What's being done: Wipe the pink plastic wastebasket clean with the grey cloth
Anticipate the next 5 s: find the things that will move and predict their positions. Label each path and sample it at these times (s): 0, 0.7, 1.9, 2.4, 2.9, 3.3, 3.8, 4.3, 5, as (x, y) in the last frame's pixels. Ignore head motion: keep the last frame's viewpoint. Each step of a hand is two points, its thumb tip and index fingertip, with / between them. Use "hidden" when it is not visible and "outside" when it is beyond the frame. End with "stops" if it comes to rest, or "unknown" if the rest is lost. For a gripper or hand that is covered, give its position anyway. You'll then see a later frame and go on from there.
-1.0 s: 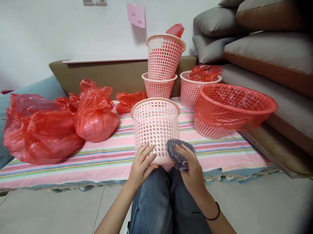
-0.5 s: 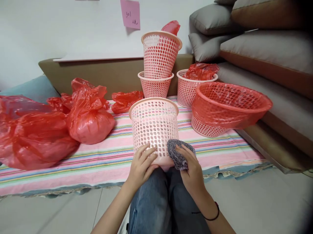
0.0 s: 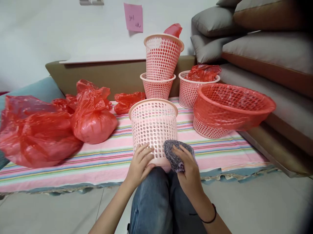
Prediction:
pink perforated plastic wastebasket: (154, 133) (153, 133) (152, 134) (153, 134) (153, 134) (151, 133) (155, 154) (158, 146) (176, 175)
grey cloth with purple trim: (178, 154) (177, 153) (178, 155) (177, 156) (176, 130) (170, 150) (198, 197) (206, 120) (197, 227)
left hand: (154, 163)/(155, 157) (154, 164)/(155, 159) (144, 158)/(140, 149) unknown
right hand: (181, 165)/(172, 150) (182, 164)/(172, 149) (183, 168)/(172, 152) (183, 168)/(171, 152) (177, 143)/(166, 127) (171, 163)/(160, 149) (205, 204)/(193, 181) (205, 129)/(196, 103) unknown

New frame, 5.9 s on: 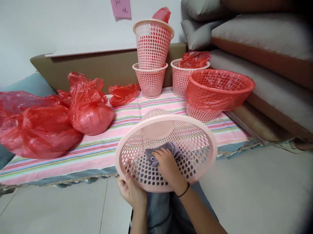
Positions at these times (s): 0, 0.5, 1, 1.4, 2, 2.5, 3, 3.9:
pink perforated plastic wastebasket: (164, 148) (165, 148) (165, 148) (167, 147) (168, 144) (168, 145) (170, 145) (171, 144)
grey cloth with purple trim: (161, 154) (162, 181) (158, 156) (157, 158) (159, 164) (160, 165) stops
left hand: (126, 172)/(128, 175) (128, 178)/(130, 177) (138, 180)/(134, 178) (130, 161)/(124, 154) (155, 181)/(165, 168) (170, 177)/(165, 163) (167, 185)/(167, 167) (165, 182)/(167, 166)
right hand: (161, 158)/(151, 152) (174, 197)/(151, 187) (157, 166)/(148, 152) (159, 167)/(148, 156) (157, 186)/(147, 168) (157, 140)/(155, 140) (155, 142)/(154, 138) (155, 140)/(155, 137)

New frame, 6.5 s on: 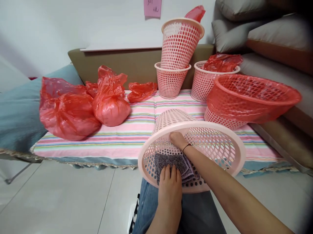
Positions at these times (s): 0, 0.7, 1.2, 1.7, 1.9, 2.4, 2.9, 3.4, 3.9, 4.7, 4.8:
left hand: (177, 187)/(178, 169) (180, 187)/(177, 168) (180, 184)/(180, 167) (145, 185)/(144, 174) (140, 183)/(138, 174) (148, 178)/(138, 167) (154, 177)/(150, 174) (155, 177)/(151, 175) (169, 184)/(170, 191) (169, 183)/(169, 185) (169, 183)/(169, 185)

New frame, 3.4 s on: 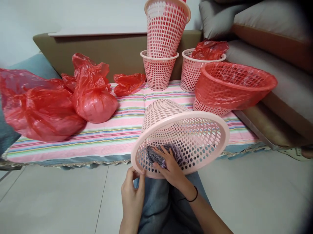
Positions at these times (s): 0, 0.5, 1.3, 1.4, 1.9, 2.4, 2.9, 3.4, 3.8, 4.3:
grey cloth with purple trim: (164, 157) (161, 159) (162, 159) (162, 158) (166, 160) (171, 179) (179, 199) (182, 189) (184, 198) (190, 160)
left hand: (144, 171)/(140, 169) (158, 176)/(160, 182) (158, 175)/(159, 176) (158, 175)/(159, 177) (161, 176)/(160, 174) (164, 169)/(152, 155) (165, 168)/(165, 177) (149, 167)/(152, 166) (166, 179)/(164, 173) (138, 173)/(138, 170)
right hand: (152, 163)/(151, 148) (158, 165)/(155, 150) (164, 168)/(156, 155) (163, 171)/(155, 156) (168, 168)/(163, 154) (177, 171)/(170, 168) (186, 196)/(172, 176) (205, 185)/(190, 166) (204, 200)/(184, 181) (196, 166)/(195, 153)

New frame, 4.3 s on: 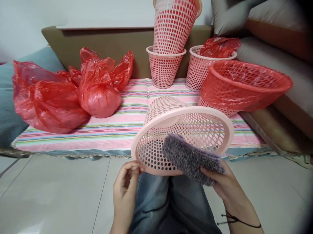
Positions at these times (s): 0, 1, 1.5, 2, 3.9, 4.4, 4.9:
grey cloth with purple trim: (192, 160) (158, 156) (164, 179) (150, 175) (163, 180) (178, 162) (189, 149)
left hand: (138, 169)/(139, 166) (141, 162)/(141, 161) unknown
right hand: (197, 166)/(197, 153) (163, 170)/(152, 151) (176, 198)/(166, 184) (183, 191)/(184, 169) (190, 184)/(188, 157) unknown

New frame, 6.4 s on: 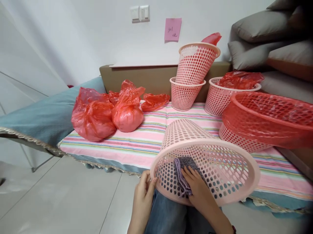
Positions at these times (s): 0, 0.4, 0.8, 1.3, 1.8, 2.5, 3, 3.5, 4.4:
pink perforated plastic wastebasket: (200, 162) (201, 163) (201, 162) (198, 162) (197, 157) (194, 157) (194, 158) (193, 156) (197, 156)
grey cloth with purple trim: (187, 174) (187, 176) (186, 176) (186, 174) (172, 172) (172, 172) (171, 172) (170, 173) (184, 146)
left hand: (156, 177)/(158, 177) (153, 176)/(157, 179) (158, 180)/(156, 181) (157, 177)/(156, 181) (161, 178)/(162, 176) (159, 179)/(156, 176) (158, 178)/(156, 176) (159, 179)/(158, 178) (167, 184)/(165, 183)
right hand: (194, 194)/(180, 170) (194, 195)/(180, 171) (196, 197)/(181, 172) (191, 192)/(180, 170) (169, 185)/(167, 167) (171, 186)/(167, 168) (172, 188)/(167, 168) (174, 191)/(165, 170) (185, 150)/(179, 139)

